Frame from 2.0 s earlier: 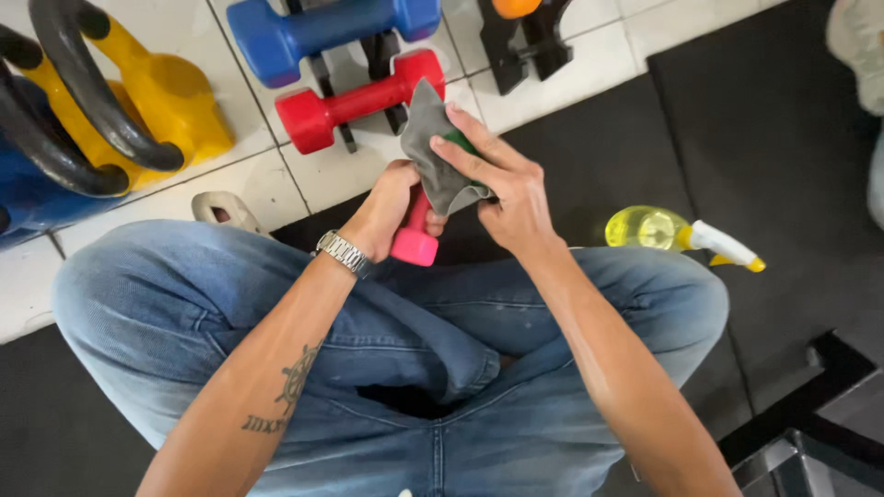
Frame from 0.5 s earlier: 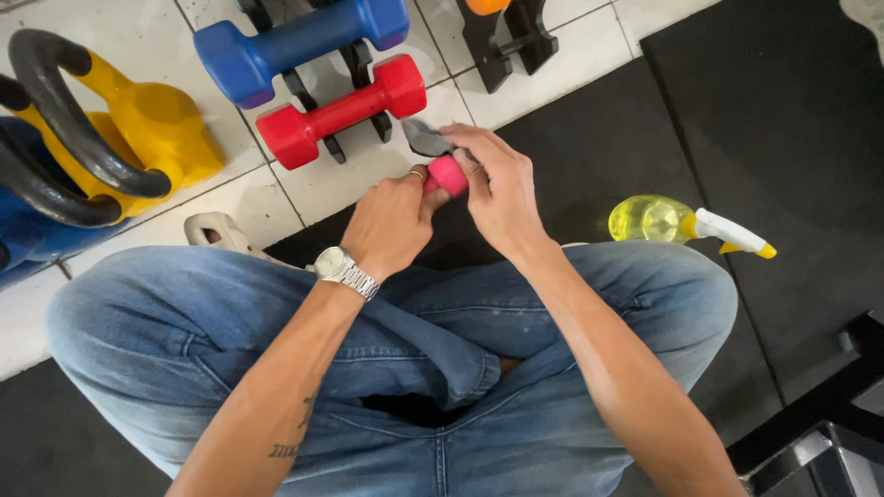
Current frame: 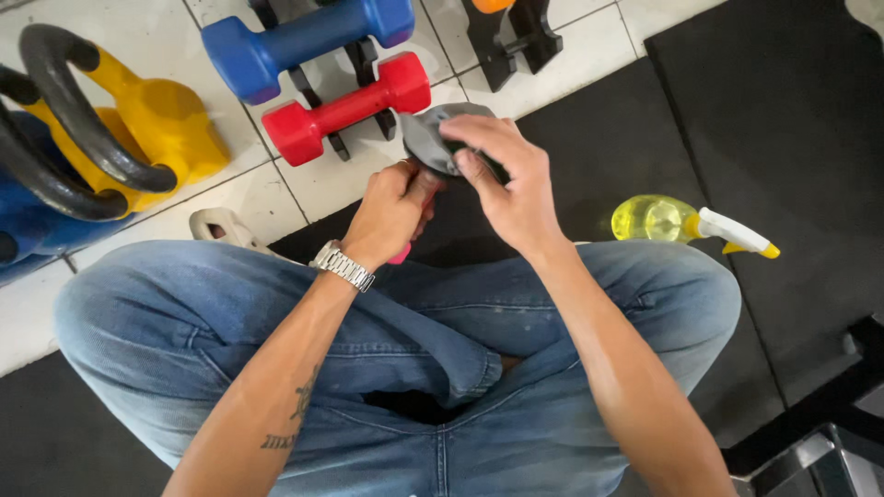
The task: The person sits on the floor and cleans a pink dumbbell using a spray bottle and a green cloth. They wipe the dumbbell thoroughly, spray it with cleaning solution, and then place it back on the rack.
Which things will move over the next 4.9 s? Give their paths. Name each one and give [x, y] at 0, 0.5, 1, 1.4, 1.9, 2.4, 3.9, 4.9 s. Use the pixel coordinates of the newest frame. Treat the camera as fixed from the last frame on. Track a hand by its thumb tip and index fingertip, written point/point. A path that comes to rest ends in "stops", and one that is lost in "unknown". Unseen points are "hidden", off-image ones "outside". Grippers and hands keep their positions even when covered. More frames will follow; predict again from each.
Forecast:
pink dumbbell: [414, 214] [423, 172] [426, 171] [430, 199] [418, 209] [412, 213] [388, 163] [462, 165]
gray and green cloth: [442, 138] [453, 152] [462, 158] [474, 132] [453, 139] [446, 153] [441, 214] [523, 144]
left hand: [434, 171]/[436, 200] [431, 186]/[409, 179] [433, 176]/[413, 183] [443, 172]/[444, 193] [433, 169]/[442, 186] [428, 170]/[437, 194] [422, 169]/[398, 142] [446, 157]/[424, 177]
right hand: [458, 147]/[436, 131] [455, 160]/[453, 161] [475, 152]/[458, 157] [493, 132]/[481, 126] [470, 153]/[454, 118] [447, 160]/[445, 146] [447, 170]/[431, 170] [561, 103]/[545, 142]

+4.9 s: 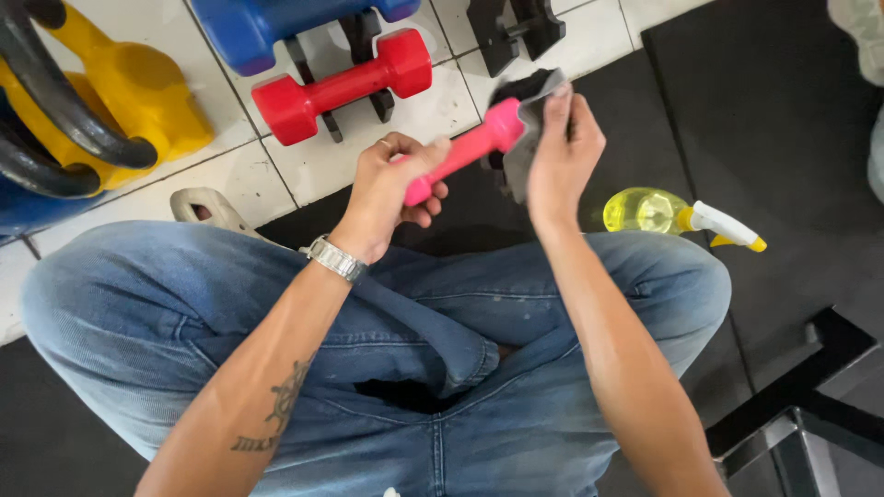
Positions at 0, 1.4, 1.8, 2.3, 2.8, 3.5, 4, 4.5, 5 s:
pink dumbbell: [463, 150] [447, 152] [419, 166] [425, 182] [434, 192] [426, 193] [425, 176] [432, 166] [429, 180]
gray and green cloth: [524, 131] [476, 150] [447, 146] [461, 177] [455, 163] [449, 161] [466, 165] [481, 155] [447, 132]
left hand: [446, 142]/[422, 162] [455, 189]/[437, 145] [421, 181]/[395, 152] [422, 194]/[441, 161] [443, 206]/[436, 170] [435, 186]/[435, 133] [460, 205]/[452, 154] [460, 192]/[450, 127] [421, 158]/[422, 110]
right hand: [564, 91]/[546, 130] [476, 136]/[481, 116] [439, 160]/[433, 141] [483, 202]/[434, 161] [494, 181]/[437, 146] [484, 190]/[431, 140] [497, 185]/[441, 146] [490, 165]/[466, 140] [450, 172]/[432, 132]

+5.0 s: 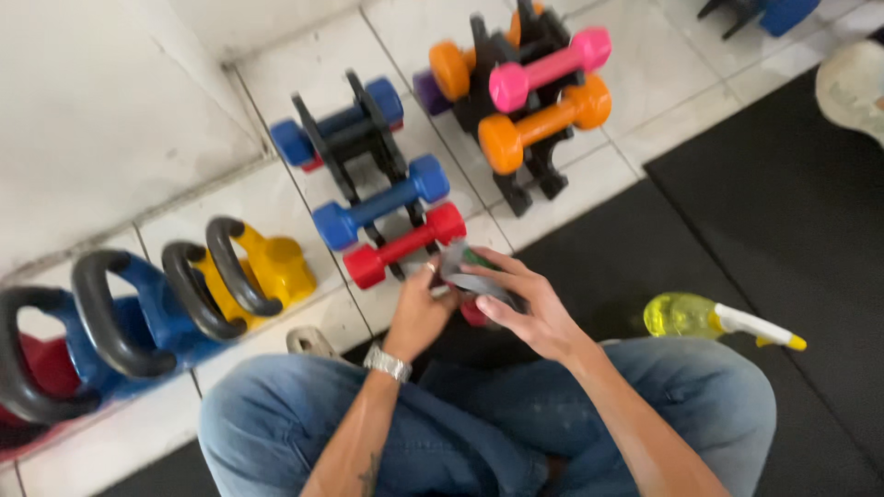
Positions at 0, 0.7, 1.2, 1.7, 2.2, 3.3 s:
pink dumbbell: [470, 306] [461, 286] [452, 277] [474, 309] [482, 309] [462, 291]
gray and green cloth: [472, 273] [484, 300] [476, 299] [475, 292] [473, 284] [492, 291]
left hand: [462, 290]/[460, 255] [468, 293]/[460, 253] [473, 285]/[457, 255] [506, 314]/[478, 284] [478, 292]/[463, 258] [470, 299]/[447, 276]
right hand: [476, 303]/[463, 274] [496, 298]/[479, 271] [479, 312]/[475, 282] [476, 320]/[461, 302] [491, 304]/[479, 284] [503, 334]/[499, 303]

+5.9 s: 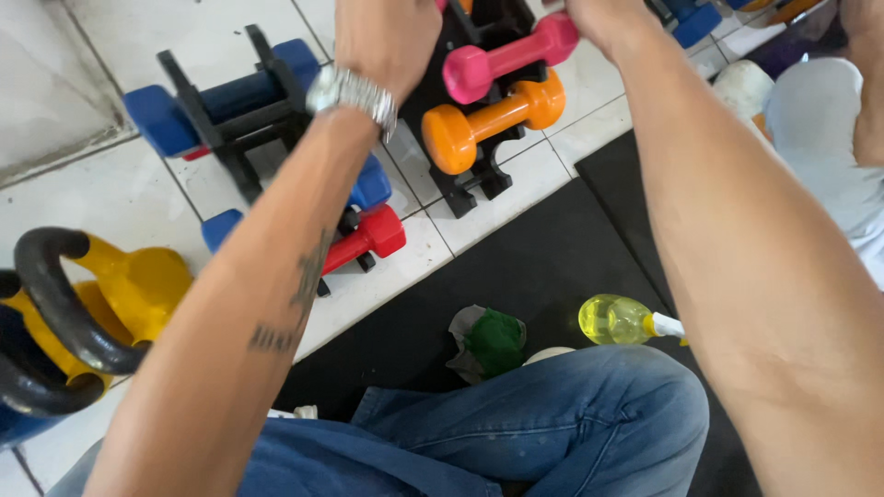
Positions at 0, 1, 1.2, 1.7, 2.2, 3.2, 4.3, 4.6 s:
pink dumbbell: [511, 57] [400, 334] [403, 320] [405, 314] [416, 313] [401, 309] stops
yellow spray bottle: [631, 322] [631, 322] [631, 322] [631, 322] [629, 278] [523, 342] [516, 328] [536, 305]
left hand: [454, 32]/[432, 15] [420, 348]/[402, 312] [422, 323]/[402, 290] [402, 317]/[398, 275] [439, 309]/[399, 288] [410, 297]/[378, 284] stops
right hand: outside [471, 352]/[472, 289] [473, 338]/[457, 295] [708, 342]/[720, 332] [607, 259]/[626, 218] [446, 347]/[448, 336] [458, 333]/[472, 325] [476, 297]/[492, 287]

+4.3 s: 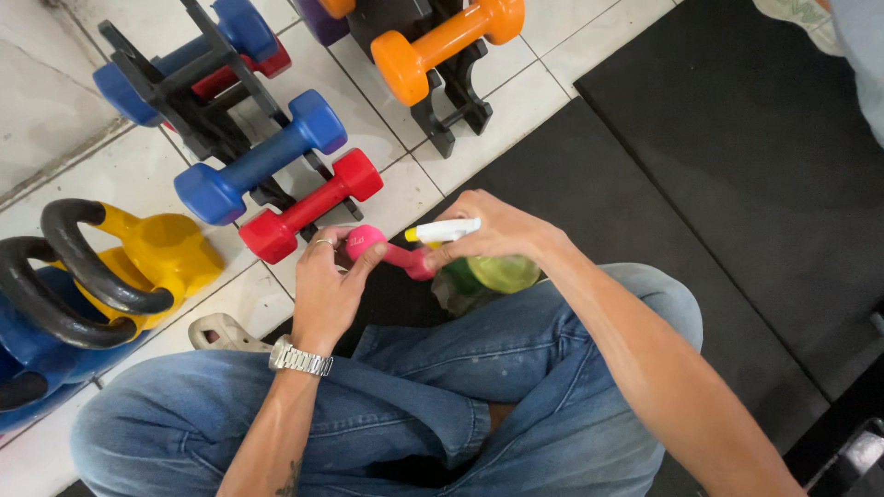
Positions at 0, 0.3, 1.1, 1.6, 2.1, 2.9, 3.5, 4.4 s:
pink dumbbell: [392, 254] [393, 255] [393, 261] [387, 264] [364, 263] [375, 270] [387, 274] [414, 258]
gray and green cloth: [461, 283] [461, 283] [461, 283] [454, 252] [402, 284] [415, 284] [414, 268] [417, 251]
yellow spray bottle: [486, 257] [505, 232] [529, 195] stops
left hand: [386, 240]/[359, 234] [384, 238]/[356, 232] [394, 251]/[351, 255] [373, 256]/[351, 262] [380, 259]/[366, 248] [392, 271]/[381, 249] [398, 282]/[387, 249] [422, 275]/[413, 252]
right hand: [425, 266]/[445, 259] [441, 230]/[461, 220] [564, 204]/[544, 183] [451, 257]/[464, 242] [401, 272]/[384, 249] [409, 284]/[393, 270] [440, 269]/[401, 244] [470, 264]/[422, 232]

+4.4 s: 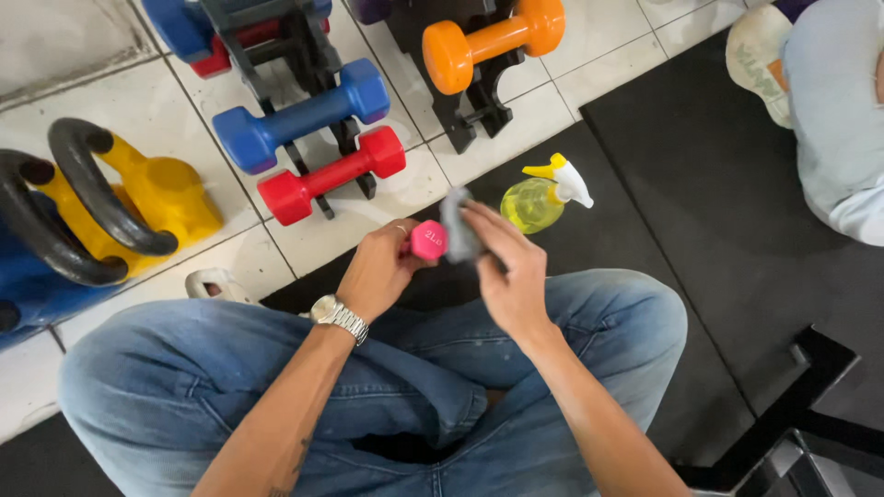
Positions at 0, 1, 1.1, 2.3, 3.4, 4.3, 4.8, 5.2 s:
pink dumbbell: [427, 242] [418, 247] [418, 251] [405, 245] [390, 228] [434, 230] [394, 237] [400, 242]
gray and green cloth: [460, 225] [446, 238] [444, 229] [417, 223] [424, 221] [416, 228] [414, 204] [415, 242]
left hand: [432, 259]/[426, 236] [436, 266]/[423, 226] [432, 273]/[431, 228] [412, 245]/[407, 185] [414, 222]/[373, 215] [428, 273]/[405, 255] [418, 259]/[395, 223] [432, 261]/[422, 232]
right hand: [491, 250]/[455, 212] [464, 255]/[443, 238] [462, 249]/[440, 216] [450, 237]/[422, 199] [446, 243]/[430, 203] [439, 229]/[430, 221] [437, 231]/[432, 195] [457, 255]/[408, 222]

